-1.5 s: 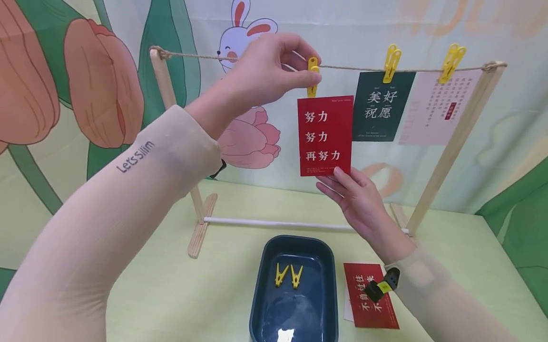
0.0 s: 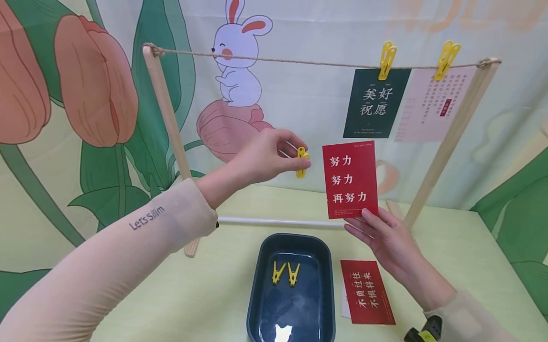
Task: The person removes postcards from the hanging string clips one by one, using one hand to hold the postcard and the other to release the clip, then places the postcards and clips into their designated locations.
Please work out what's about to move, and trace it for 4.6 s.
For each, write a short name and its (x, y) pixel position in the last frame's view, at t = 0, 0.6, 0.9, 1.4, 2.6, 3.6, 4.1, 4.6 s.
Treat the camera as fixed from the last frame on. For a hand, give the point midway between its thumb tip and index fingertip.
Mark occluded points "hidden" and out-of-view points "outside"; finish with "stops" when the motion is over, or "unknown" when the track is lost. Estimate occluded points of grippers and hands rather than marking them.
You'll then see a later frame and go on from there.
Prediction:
red postcard: (351, 180) (358, 200) (361, 210) (363, 226) (377, 277) (375, 285) (376, 286) (362, 287)
yellow clothespin: (302, 161) (303, 191) (307, 207) (311, 229) (309, 262) (312, 271) (311, 273) (310, 276)
left hand: (298, 161) (299, 186) (302, 201) (304, 219) (303, 253) stops
right hand: (344, 200) (351, 216) (354, 223) (358, 237) (371, 282) (371, 288) (376, 291) (377, 297)

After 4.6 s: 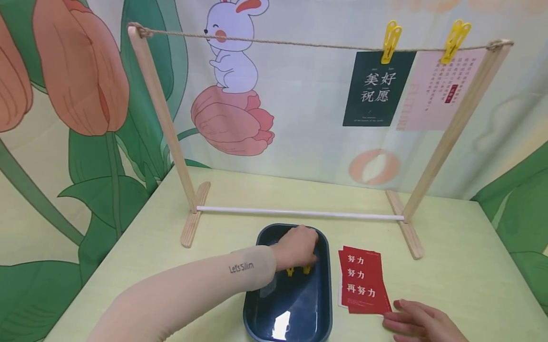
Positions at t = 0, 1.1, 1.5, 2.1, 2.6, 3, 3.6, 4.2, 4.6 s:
left hand: (304, 246) (306, 223) (307, 203) (322, 161) (340, 124) (358, 91) (377, 57) (375, 39) (375, 48)
right hand: (374, 288) (363, 262) (357, 247) (350, 217) (342, 191) (338, 170) (343, 143) (346, 133) (346, 127)

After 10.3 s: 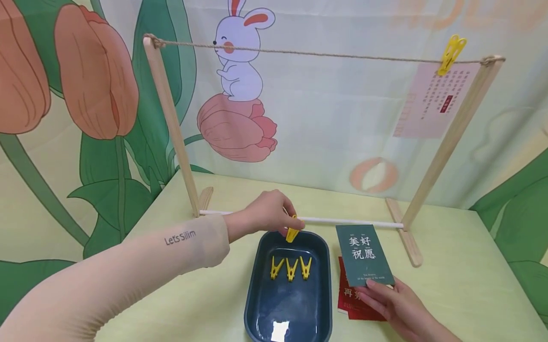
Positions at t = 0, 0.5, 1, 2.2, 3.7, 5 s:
dark green postcard: (364, 256) (369, 275) (366, 281) (363, 285) stops
yellow clothespin: (294, 229) (284, 261) (276, 289) (271, 303) (273, 295) (273, 295)
left hand: (291, 220) (284, 250) (281, 270) (278, 273) (298, 229) (364, 152)
right hand: (353, 261) (358, 279) (357, 291) (353, 301) (348, 271) (358, 224)

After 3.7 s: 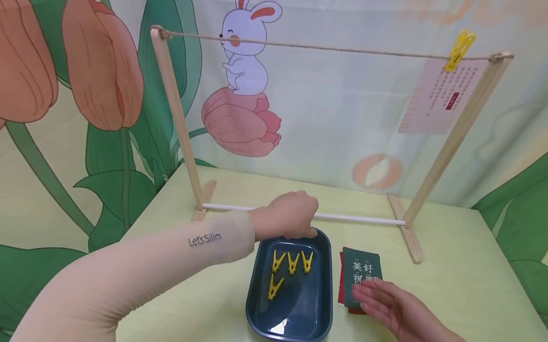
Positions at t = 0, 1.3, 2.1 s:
left hand: (300, 223) (368, 148) (424, 74)
right hand: (349, 266) (361, 219) (375, 168)

